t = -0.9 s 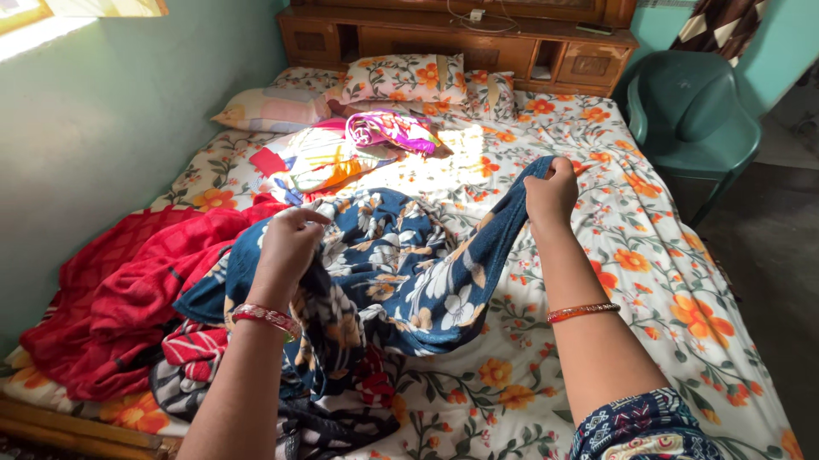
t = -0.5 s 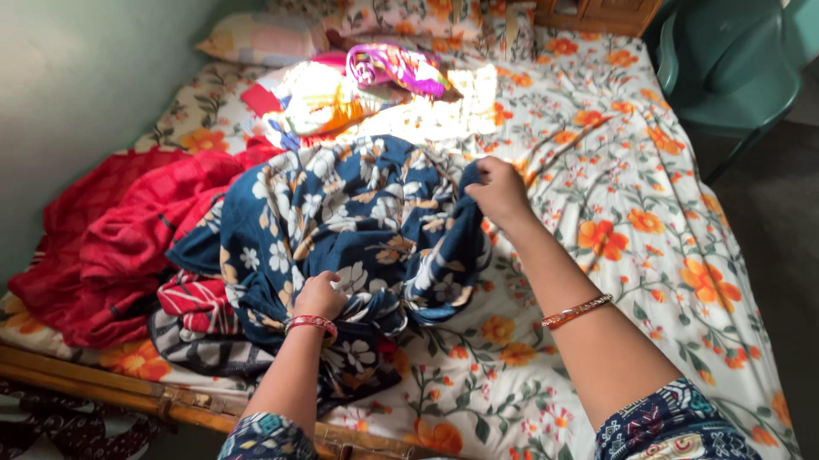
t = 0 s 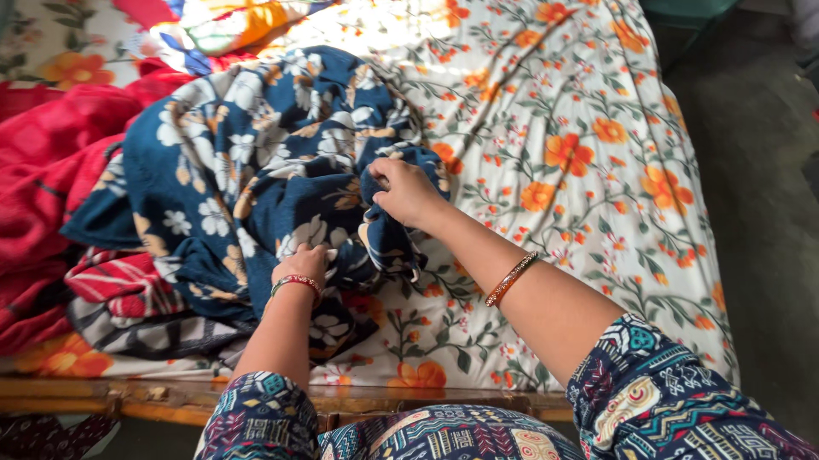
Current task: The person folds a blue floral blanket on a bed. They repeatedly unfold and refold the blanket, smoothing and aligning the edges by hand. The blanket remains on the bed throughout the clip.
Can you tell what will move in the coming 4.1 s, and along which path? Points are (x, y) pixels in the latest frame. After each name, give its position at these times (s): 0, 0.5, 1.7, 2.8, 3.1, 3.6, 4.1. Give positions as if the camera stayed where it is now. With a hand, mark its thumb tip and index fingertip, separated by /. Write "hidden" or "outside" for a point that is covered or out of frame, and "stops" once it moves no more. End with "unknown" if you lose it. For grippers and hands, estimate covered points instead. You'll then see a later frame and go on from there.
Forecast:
blue floral blanket: (262, 192) (285, 185) (308, 163) (319, 180) (309, 180) (293, 177) (306, 205)
left hand: (315, 264)/(323, 255) (369, 247)/(364, 242) (411, 168)/(390, 168) (448, 179)/(433, 136) (401, 173)/(376, 133) (378, 138)/(365, 105) (355, 49)/(348, 41)
right hand: (379, 194)/(374, 173) (477, 172)/(486, 151) (514, 177)/(524, 175) (462, 171)/(463, 152) (453, 174)/(444, 141) (392, 121)/(385, 115) (355, 171)/(339, 128)

